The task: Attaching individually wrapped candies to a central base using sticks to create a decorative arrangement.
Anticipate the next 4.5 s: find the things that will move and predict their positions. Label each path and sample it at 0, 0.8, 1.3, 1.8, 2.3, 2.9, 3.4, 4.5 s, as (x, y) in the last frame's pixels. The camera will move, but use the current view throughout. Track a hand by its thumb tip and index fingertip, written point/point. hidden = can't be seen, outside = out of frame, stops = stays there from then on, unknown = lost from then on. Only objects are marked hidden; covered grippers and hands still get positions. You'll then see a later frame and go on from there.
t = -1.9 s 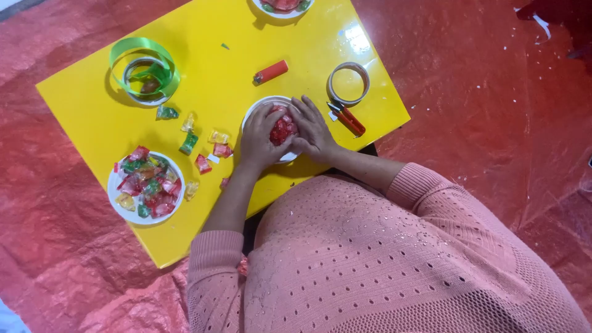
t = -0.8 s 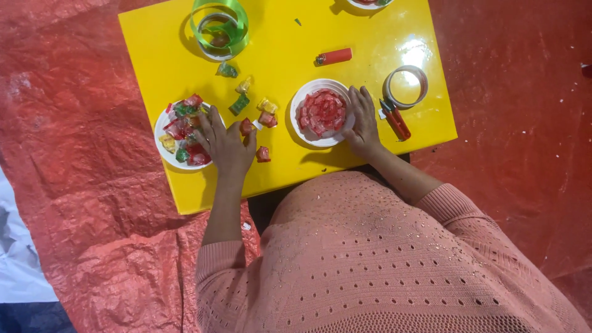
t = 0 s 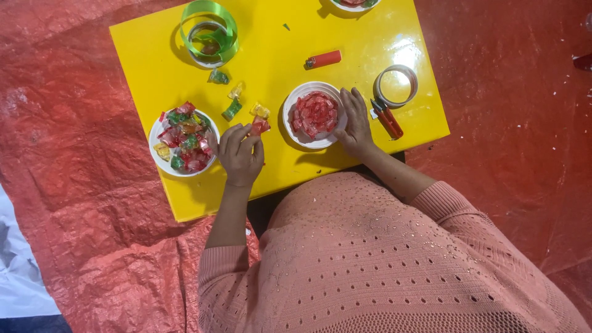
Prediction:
red wrapped candy: hidden (319, 142) (322, 142) (327, 141) (325, 142) (312, 133) stops
left hand: (256, 133)/(259, 139) (322, 149)/(322, 151) (326, 152)/(327, 148) (326, 151)/(323, 140) (330, 147)/(328, 136) (314, 138)/(315, 136) (301, 128)/(308, 124) (307, 129)/(311, 120)
right hand: (336, 132)/(341, 92) (329, 141)/(322, 137) (331, 140)/(326, 138) (333, 144)/(328, 141) (332, 147)/(327, 142) (347, 131)/(345, 122) stops

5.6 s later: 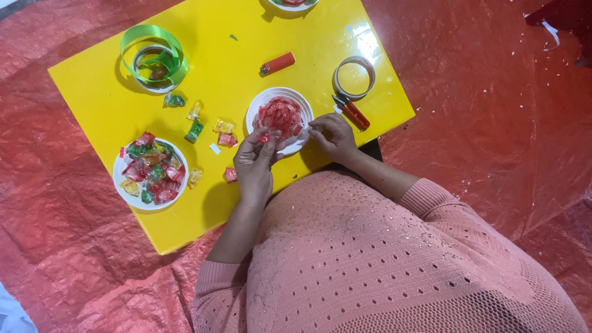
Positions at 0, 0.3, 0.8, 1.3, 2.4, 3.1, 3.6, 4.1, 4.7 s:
red wrapped candy: (267, 138) (271, 138) (266, 138) (267, 136) (306, 154) (310, 142) (304, 115) stops
left hand: (270, 138)/(268, 126) (262, 137)/(266, 124) (270, 141)/(270, 132) (269, 138)/(274, 130) (307, 159)/(305, 147) (300, 150)/(300, 141) (301, 138)/(278, 101) (302, 129)/(293, 105) (298, 119)/(290, 110)
right hand: (311, 131)/(308, 124) (310, 131)/(307, 124) (310, 130)/(308, 125) (311, 131)/(307, 124) (313, 160)/(306, 152) (313, 149)/(305, 135) (308, 120)/(302, 107) (306, 119)/(302, 115) (306, 118)/(302, 116)

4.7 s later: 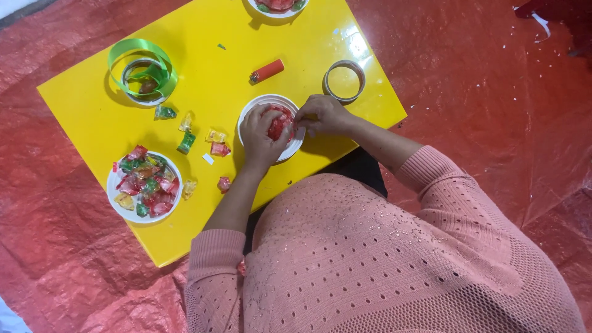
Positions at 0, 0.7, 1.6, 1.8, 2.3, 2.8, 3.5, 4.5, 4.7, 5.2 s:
left hand: (290, 126)/(282, 116) (292, 126)/(283, 113) (293, 125)/(285, 113) (295, 127)/(284, 112) (294, 129)/(269, 102) (291, 125)/(284, 114) (276, 114)/(278, 118) (279, 124)/(262, 93) (263, 122)/(255, 98) (153, 166)/(143, 165)
right hand: (298, 124)/(294, 122) (293, 123)/(284, 118) (298, 122)/(290, 115) (300, 124)/(293, 118) (298, 122)/(293, 106) (275, 121)/(262, 91) (269, 123)/(256, 90) (297, 112)/(281, 76) (314, 115)/(301, 83) (314, 124)/(307, 97)

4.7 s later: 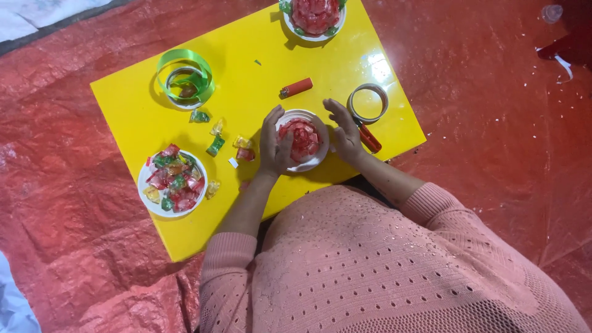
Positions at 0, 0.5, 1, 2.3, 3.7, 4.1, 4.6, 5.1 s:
red wrapped candy: hidden hidden hidden hidden (164, 172) (193, 150) (288, 156) (302, 161)
red wrapped candy: hidden hidden hidden hidden hidden (173, 159) (236, 169) (296, 177)
left hand: (291, 133)/(285, 110) (184, 162)/(175, 161) (178, 165)/(165, 160) (173, 189)/(167, 185) (171, 179)/(159, 179) (185, 154)/(183, 154) (285, 159)/(278, 159) (294, 164)/(297, 161)
right hand: (339, 130)/(329, 101) (338, 139)/(333, 114) (336, 138)/(331, 115) (338, 136)/(330, 119) (337, 135)/(327, 121) (337, 134)/(328, 122) (297, 175)/(295, 147) (309, 167)/(301, 149)

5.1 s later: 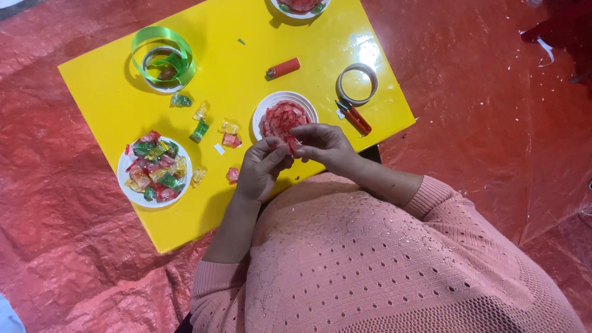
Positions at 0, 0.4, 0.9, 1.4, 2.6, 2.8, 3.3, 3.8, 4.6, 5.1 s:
red wrapped candy: (286, 161) (279, 160) (271, 158) (271, 161) (281, 162) (273, 160) (274, 160) hidden hidden (276, 160)
left hand: (283, 147)/(286, 144) (271, 142)/(273, 136) (292, 148)/(294, 142) (288, 147)/(291, 142) (297, 149)/(299, 142) (290, 147)/(294, 140) (296, 145)/(296, 144) (285, 142)/(297, 139) (290, 142)/(295, 149) (298, 147)/(298, 146)
right hand: (299, 150)/(290, 131) (303, 151)/(295, 131) (302, 149)/(299, 136) (299, 158)/(294, 146) (305, 144)/(299, 142) (305, 142)/(296, 140) (297, 157)/(295, 141) (300, 150)/(297, 138) (302, 153)/(300, 144) (307, 146)/(301, 143)

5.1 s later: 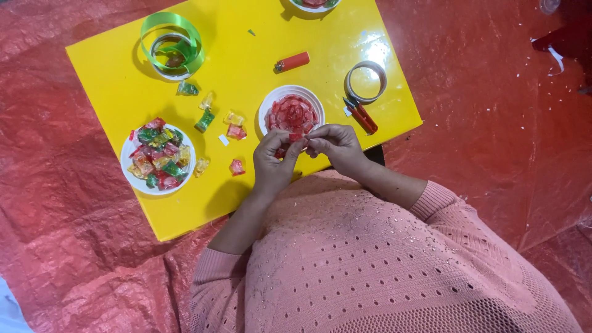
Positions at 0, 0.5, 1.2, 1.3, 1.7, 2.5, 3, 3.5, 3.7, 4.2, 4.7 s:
red wrapped candy: (297, 137) (311, 151) (319, 126) (318, 125) (317, 125) (313, 123) (314, 124) hidden hidden hidden hidden
red wrapped candy: (280, 153) (287, 160) (249, 167) (244, 168) (225, 171) (225, 171) (225, 171) (225, 171) (225, 171) (225, 171) hidden
left hand: (303, 140)/(303, 140) (311, 158)/(306, 153) (254, 156)/(249, 151) (255, 158)/(250, 153) (292, 142)/(278, 112) (311, 131)/(308, 104) (312, 132)/(308, 104) (313, 131)/(308, 104) (312, 132)/(308, 105) (311, 129)/(303, 101) (268, 122)/(252, 100)
right hand: (311, 140)/(306, 137) (318, 159)/(312, 151) (318, 132)/(316, 119) (317, 131)/(315, 119) (317, 131)/(316, 120) (316, 127)/(314, 127) (316, 129)/(316, 127) (317, 128)/(318, 127) (318, 128)/(318, 128) (322, 126)/(321, 125) (324, 122)/(323, 122)

